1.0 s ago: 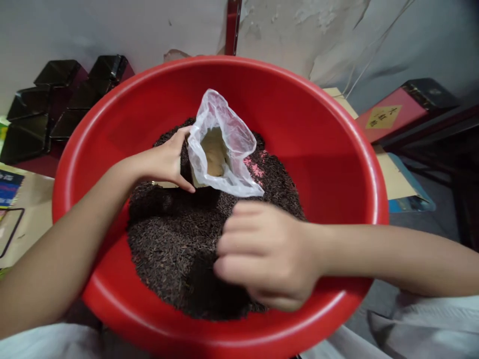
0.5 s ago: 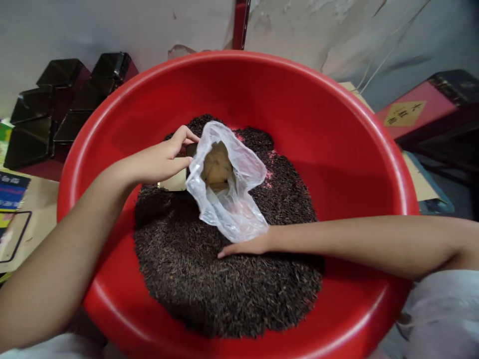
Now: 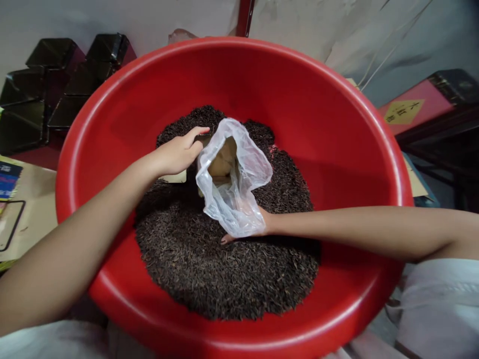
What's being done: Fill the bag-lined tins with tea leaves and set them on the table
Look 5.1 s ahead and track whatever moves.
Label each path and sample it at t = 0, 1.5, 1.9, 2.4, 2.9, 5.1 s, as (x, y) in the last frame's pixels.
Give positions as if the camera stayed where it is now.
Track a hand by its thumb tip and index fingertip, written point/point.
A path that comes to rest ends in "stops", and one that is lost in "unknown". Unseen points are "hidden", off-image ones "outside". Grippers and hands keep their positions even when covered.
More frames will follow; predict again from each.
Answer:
red tea tin lined with a clear plastic bag: (223, 170) (224, 164) (222, 168) (218, 157) (214, 147) (229, 162)
loose dark tea leaves: (228, 249) (252, 227) (237, 184) (222, 244) (227, 243) (258, 166)
right hand: (223, 239)/(215, 212) (237, 234)/(218, 214) (233, 164)/(217, 153) (221, 255)/(215, 230) (216, 220)/(230, 193) (241, 150)/(237, 149)

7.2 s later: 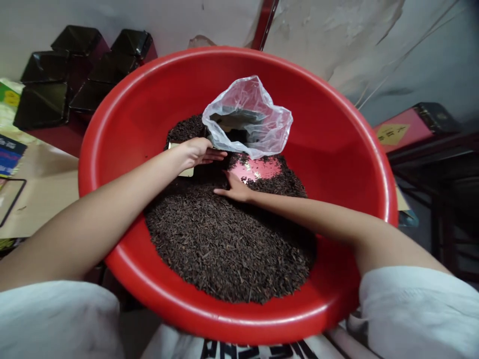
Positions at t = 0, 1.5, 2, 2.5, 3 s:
red tea tin lined with a clear plastic bag: (239, 126) hidden hidden (235, 159) (243, 149)
loose dark tea leaves: (228, 229) (250, 202) (275, 167) (267, 147) (227, 224)
right hand: (213, 190)/(218, 172) (248, 233)/(232, 215) (262, 166)/(250, 162) (248, 158)/(252, 139) (256, 238)/(241, 223)

